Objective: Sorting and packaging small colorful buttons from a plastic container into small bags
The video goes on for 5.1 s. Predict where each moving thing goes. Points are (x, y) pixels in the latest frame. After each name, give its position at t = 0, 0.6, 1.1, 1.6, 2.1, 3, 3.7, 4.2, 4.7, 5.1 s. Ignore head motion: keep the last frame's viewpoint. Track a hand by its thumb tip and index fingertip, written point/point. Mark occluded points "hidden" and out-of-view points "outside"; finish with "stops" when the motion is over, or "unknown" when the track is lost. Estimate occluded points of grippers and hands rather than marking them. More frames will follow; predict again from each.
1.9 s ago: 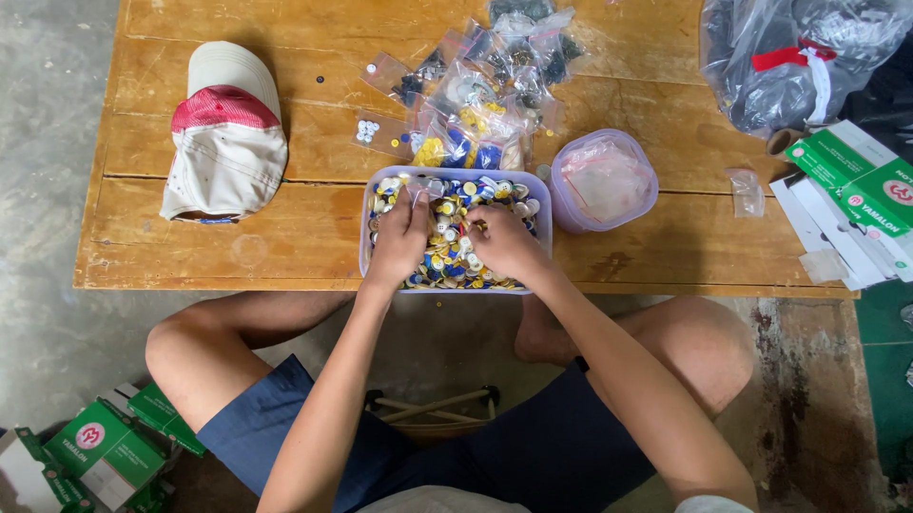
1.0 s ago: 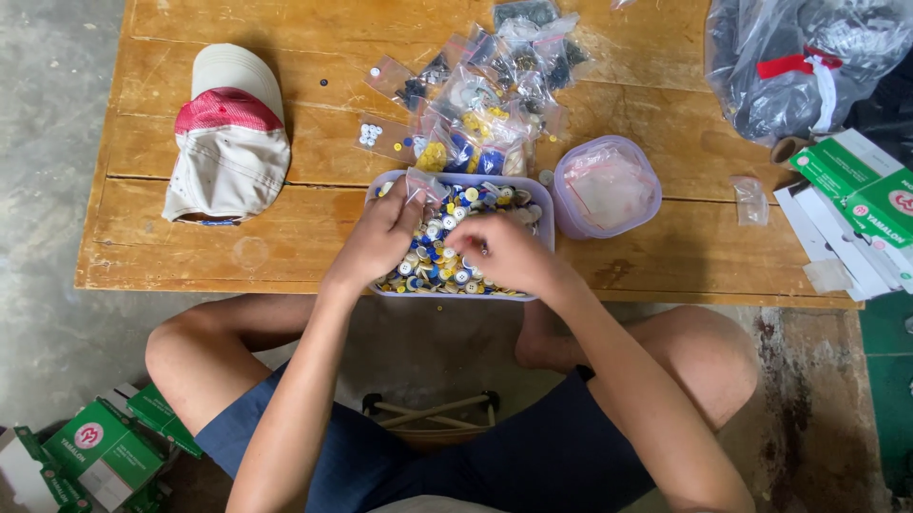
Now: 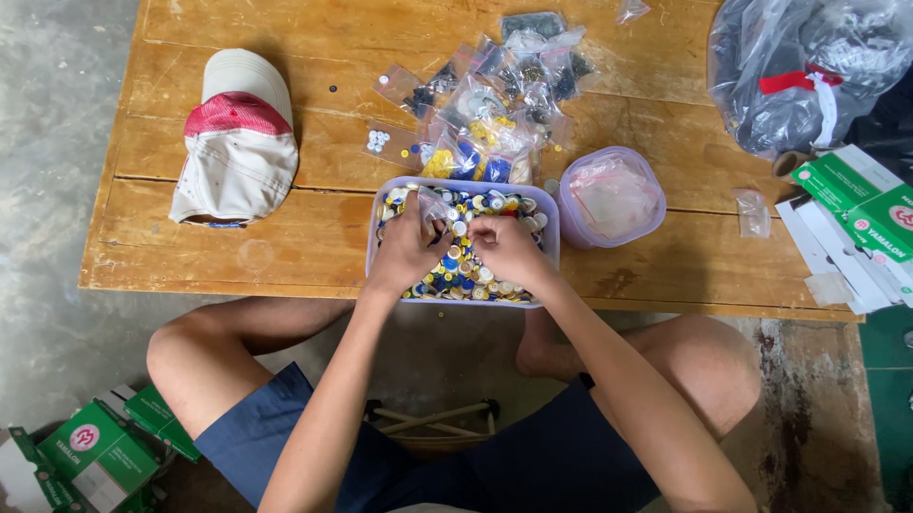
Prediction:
small clear zip bag: (432, 208) (428, 211) (427, 209) (411, 217) (433, 235) (431, 235) (412, 223) (433, 243) (423, 266) (422, 264)
handful of orange-yellow buttons: hidden hidden hidden hidden hidden hidden hidden (516, 214) (496, 230) (503, 237)
left hand: (445, 238)/(418, 196) (453, 233)/(435, 207) (441, 223)/(432, 201) (424, 198)/(431, 240) (444, 224)/(440, 237) (437, 241)/(447, 235) (427, 211)/(441, 204) (441, 246)/(459, 237) (418, 278)/(434, 264) (420, 271)/(436, 261)
right hand: (476, 240)/(463, 233) (474, 233)/(462, 223) (482, 225)/(470, 216) (466, 242)/(458, 240) (478, 260)/(469, 255) (461, 252)/(459, 245) (461, 250)/(458, 244) (516, 190)/(507, 200) (486, 211)/(464, 204) (495, 220)/(467, 214)

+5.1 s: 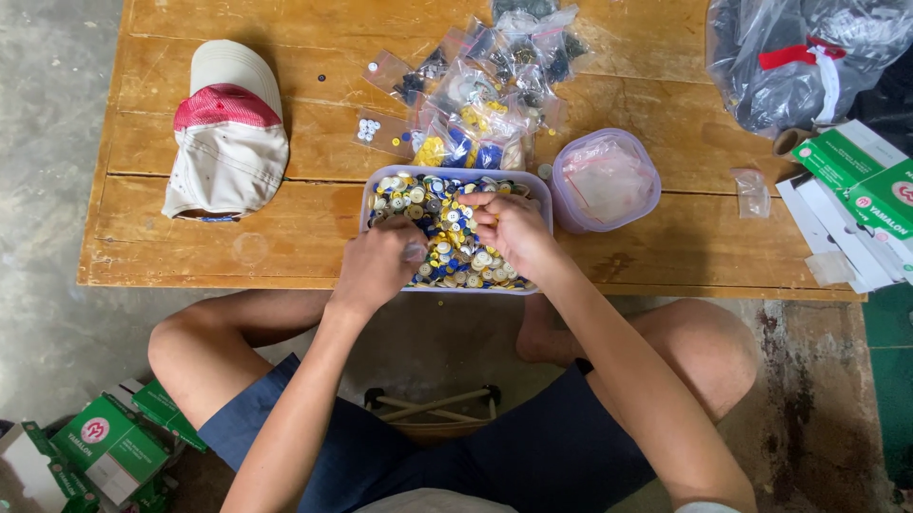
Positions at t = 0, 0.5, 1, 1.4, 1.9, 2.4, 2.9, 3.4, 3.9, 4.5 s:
small clear zip bag: (414, 251) (418, 247) (416, 235) (406, 232) (420, 242) (420, 248) (415, 236) (406, 231) (417, 239) (421, 247)
handful of orange-yellow buttons: (495, 222) hidden hidden hidden (504, 203) (492, 214) (480, 224) (468, 235) (472, 228) (477, 218)
left hand: (412, 258)/(427, 247) (412, 258)/(428, 239) (419, 239)/(437, 229) (418, 225)/(432, 217) (421, 255)/(428, 238) (412, 258)/(427, 244) (412, 241)/(429, 228) (412, 236)/(426, 210) (410, 247)/(430, 229) (430, 254)/(439, 242)
right hand: (487, 205)/(459, 200) (454, 242)/(448, 234) (451, 227)/(445, 224) (456, 212)/(447, 213) (500, 175)/(477, 173) (457, 250)/(452, 241) (463, 232)/(461, 227) (454, 240)/(441, 239) (445, 245)/(436, 245) (477, 207)/(472, 214)

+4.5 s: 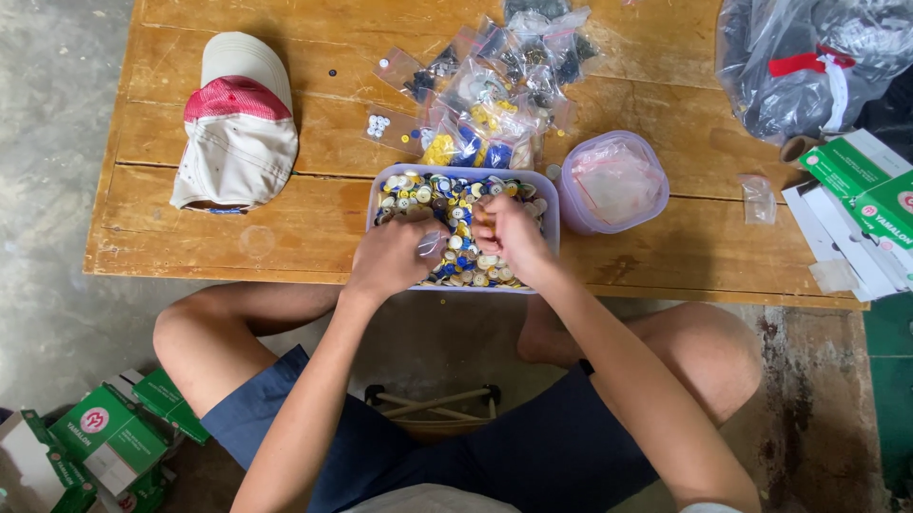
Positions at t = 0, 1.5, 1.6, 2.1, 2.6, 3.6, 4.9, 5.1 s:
small clear zip bag: (429, 245) (433, 242) (431, 242) (429, 241) (448, 243) stops
handful of orange-yellow buttons: (485, 218) hidden hidden hidden (551, 202) hidden hidden hidden
left hand: (438, 253)/(448, 240) (440, 252)/(446, 239) (441, 251)/(447, 239) (437, 244)/(445, 239) (455, 249)/(474, 237) (459, 243)/(461, 205) (448, 245)/(463, 220) (449, 244)/(455, 227)
right hand: (485, 207)/(480, 214) (493, 262)/(490, 267) (498, 273)/(492, 272) (486, 270)/(483, 265) (554, 172)/(522, 173) (492, 245)/(503, 224) (494, 215)/(491, 207) (492, 216)/(490, 208)

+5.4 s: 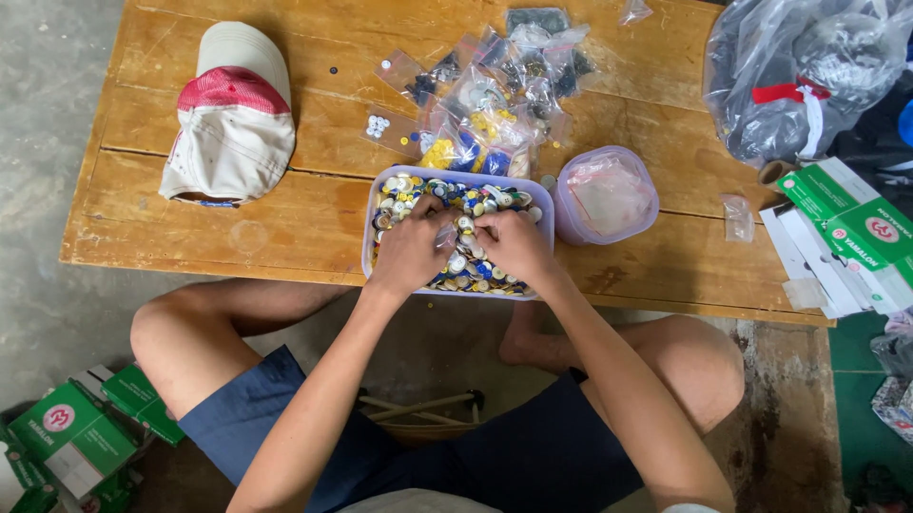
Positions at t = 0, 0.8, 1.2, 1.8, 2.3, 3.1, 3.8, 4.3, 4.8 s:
small clear zip bag: (445, 237) (437, 230) (446, 237) (443, 234) (432, 222) (450, 236) (466, 199) (475, 203) (465, 203)
handful of orange-yellow buttons: hidden hidden hidden hidden (463, 218) (523, 193) hidden hidden hidden
left hand: (447, 242)/(459, 220) (441, 235)/(453, 215) (443, 241)/(456, 223) (443, 237)/(455, 225) (449, 214)/(460, 207) (458, 225)/(446, 225) (474, 209)/(464, 216) (483, 225)/(475, 205) (463, 211)/(468, 200)
right hand: (475, 235)/(471, 230) (480, 220)/(476, 220) (472, 229)/(467, 219) (466, 233)/(461, 227) (467, 217)/(463, 211) (527, 166)/(505, 176) (510, 168)/(491, 180) (499, 230)/(510, 216) (500, 224)/(508, 211)

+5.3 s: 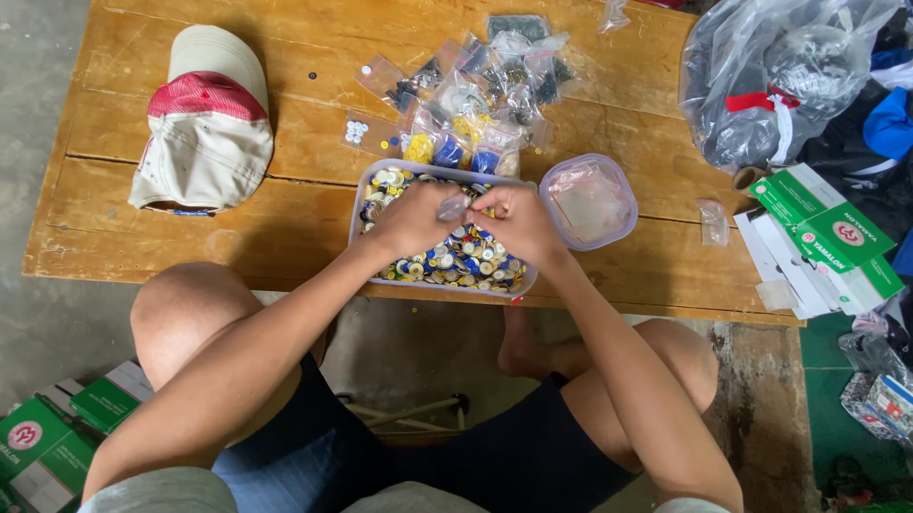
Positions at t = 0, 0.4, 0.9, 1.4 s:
left hand: (459, 218)/(464, 219) (448, 212)/(459, 207) (443, 221)/(447, 215) (453, 219)/(446, 206)
right hand: (469, 214)/(473, 208) (482, 207)/(478, 198) (497, 222)/(494, 220) (487, 199)/(508, 202)

